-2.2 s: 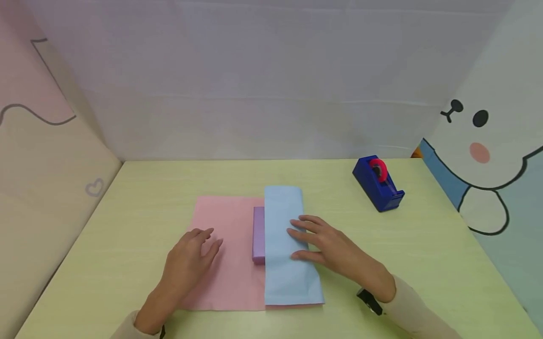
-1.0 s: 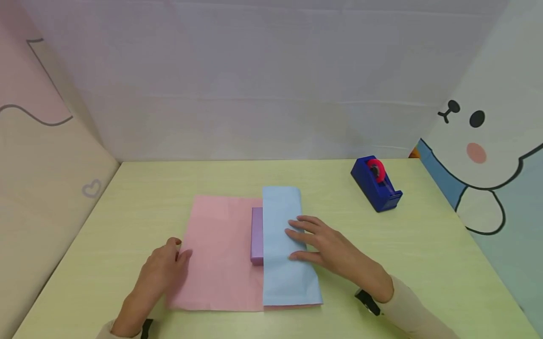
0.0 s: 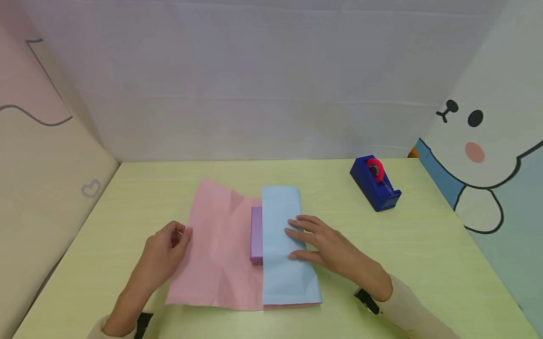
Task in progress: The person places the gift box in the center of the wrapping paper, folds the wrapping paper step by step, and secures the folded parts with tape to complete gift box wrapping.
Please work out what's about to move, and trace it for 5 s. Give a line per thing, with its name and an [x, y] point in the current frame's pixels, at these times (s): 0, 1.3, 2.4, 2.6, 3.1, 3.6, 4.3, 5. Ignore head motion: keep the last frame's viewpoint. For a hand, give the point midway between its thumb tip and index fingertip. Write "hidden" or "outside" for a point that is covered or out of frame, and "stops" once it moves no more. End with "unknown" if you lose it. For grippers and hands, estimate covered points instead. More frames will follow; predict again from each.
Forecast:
blue and pink wrapping paper: [249, 248] [266, 245] [278, 244] stops
left hand: [188, 234] [227, 222] [262, 225] [266, 226] [272, 227] [276, 229] [274, 236] [271, 237]

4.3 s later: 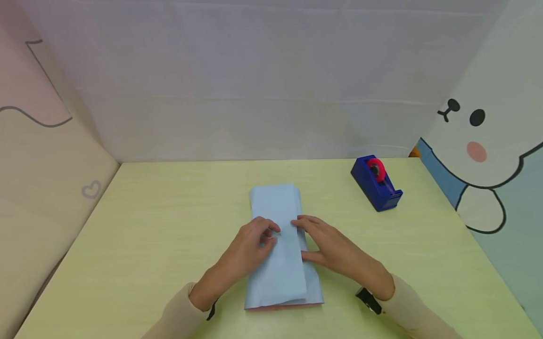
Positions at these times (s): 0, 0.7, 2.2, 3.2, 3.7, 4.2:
right hand: [294, 240] [296, 243] [312, 264] [310, 292] [323, 297] [316, 312]

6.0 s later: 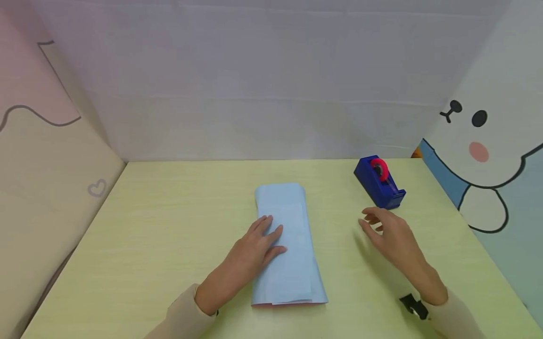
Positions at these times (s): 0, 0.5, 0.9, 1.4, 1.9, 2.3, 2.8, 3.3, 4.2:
piece of clear tape: hidden hidden hidden hidden [393, 186] [393, 188] [395, 189] [397, 193] [398, 197]
right hand: [360, 218] [371, 205] [379, 197] [390, 190] [395, 190] [395, 189] [398, 190] [397, 194] [399, 198]

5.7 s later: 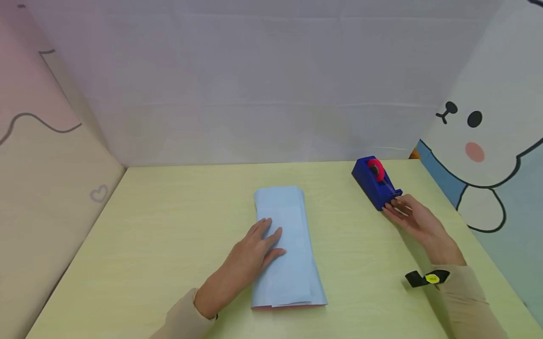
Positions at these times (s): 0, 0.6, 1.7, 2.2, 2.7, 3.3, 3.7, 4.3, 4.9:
piece of clear tape: [393, 201] [386, 204] [363, 211] [348, 219] [336, 223] [323, 222] [314, 223] [303, 227] [300, 227]
right hand: [393, 198] [384, 201] [361, 212] [349, 216] [336, 224] [323, 225] [313, 223] [302, 227] [299, 227]

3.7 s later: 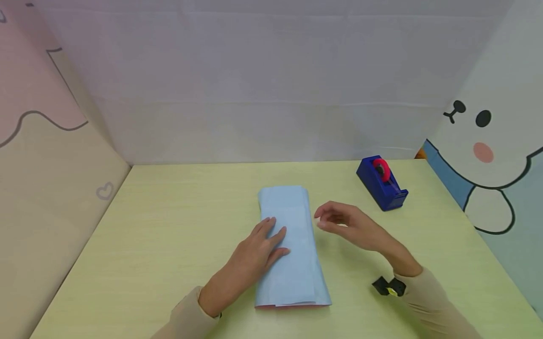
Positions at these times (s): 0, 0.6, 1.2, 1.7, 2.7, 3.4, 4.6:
piece of clear tape: [318, 222] [306, 227] stops
right hand: [317, 222] [306, 226] [302, 226] [303, 224] [310, 227] [314, 229] [308, 245]

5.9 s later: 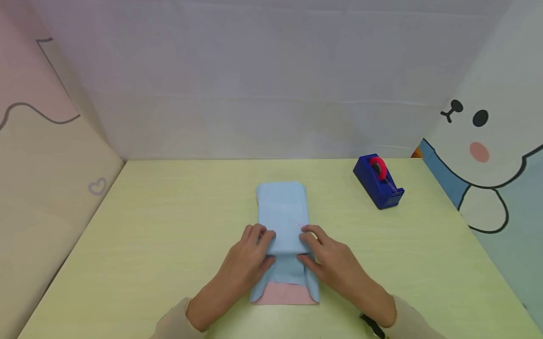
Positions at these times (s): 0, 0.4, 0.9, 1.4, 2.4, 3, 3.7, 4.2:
left hand: [272, 248] [271, 250] [270, 248] [268, 244] [265, 239] [264, 240] [267, 245] [270, 239]

